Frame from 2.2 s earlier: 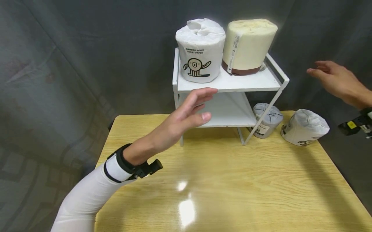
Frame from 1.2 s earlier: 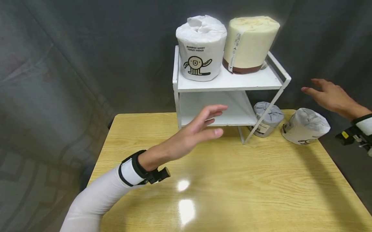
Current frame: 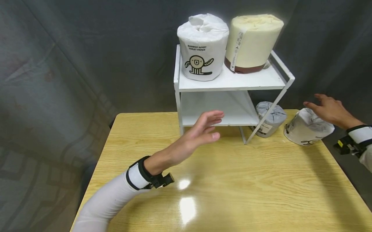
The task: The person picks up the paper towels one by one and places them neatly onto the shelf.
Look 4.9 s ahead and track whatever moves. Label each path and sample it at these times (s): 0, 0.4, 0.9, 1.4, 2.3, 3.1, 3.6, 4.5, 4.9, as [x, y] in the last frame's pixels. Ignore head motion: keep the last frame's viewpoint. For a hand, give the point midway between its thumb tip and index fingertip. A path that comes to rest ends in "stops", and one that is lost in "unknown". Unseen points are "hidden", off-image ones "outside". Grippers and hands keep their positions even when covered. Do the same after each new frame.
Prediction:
white paper-wrapped toilet roll: [308, 127] [308, 127] [308, 127] [308, 127] [305, 128] [305, 129] [303, 131] [295, 136] [290, 141]
left hand: [223, 124] [221, 125] [218, 127] [215, 130] [212, 136] [217, 142] [219, 144] [221, 147] [221, 148]
right hand: [320, 96] [320, 99] [317, 103] [314, 105] [311, 109] [310, 111] [308, 113] [300, 120] [294, 125]

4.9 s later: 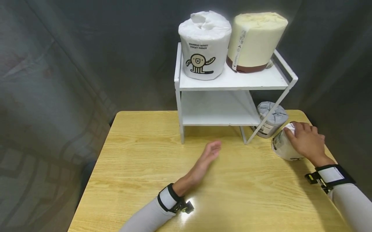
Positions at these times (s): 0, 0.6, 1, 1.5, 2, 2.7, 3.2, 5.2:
white paper-wrapped toilet roll: [291, 142] [284, 147] [280, 150] [273, 155] [267, 159] [262, 164] [262, 164] [269, 163]
left hand: [222, 148] [224, 150] [225, 151] [225, 151] [226, 152] [229, 154] [231, 151] [260, 152]
right hand: [295, 126] [287, 131] [282, 134] [274, 140] [267, 145] [260, 149] [267, 144] [285, 157]

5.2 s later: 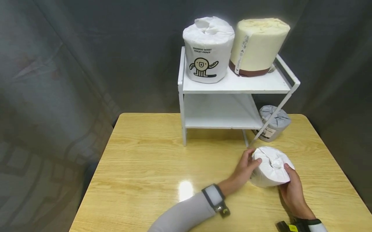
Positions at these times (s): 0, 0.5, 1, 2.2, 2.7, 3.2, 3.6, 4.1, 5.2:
white paper-wrapped toilet roll: [271, 167] [271, 167] [272, 167] [260, 165] [256, 156] [248, 143] [241, 132] [235, 122] [223, 112]
left hand: [262, 155] [265, 154] [265, 155] [253, 152] [247, 142] [238, 129] [231, 118] [225, 108] [213, 93]

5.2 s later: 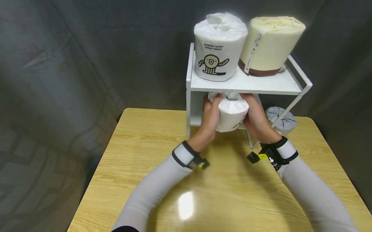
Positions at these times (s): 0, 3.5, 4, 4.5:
white paper-wrapped toilet roll: [230, 111] [220, 100] stops
left hand: [221, 91] [203, 82] [208, 91] [220, 97]
right hand: [242, 87] [234, 77] [234, 83] [227, 87]

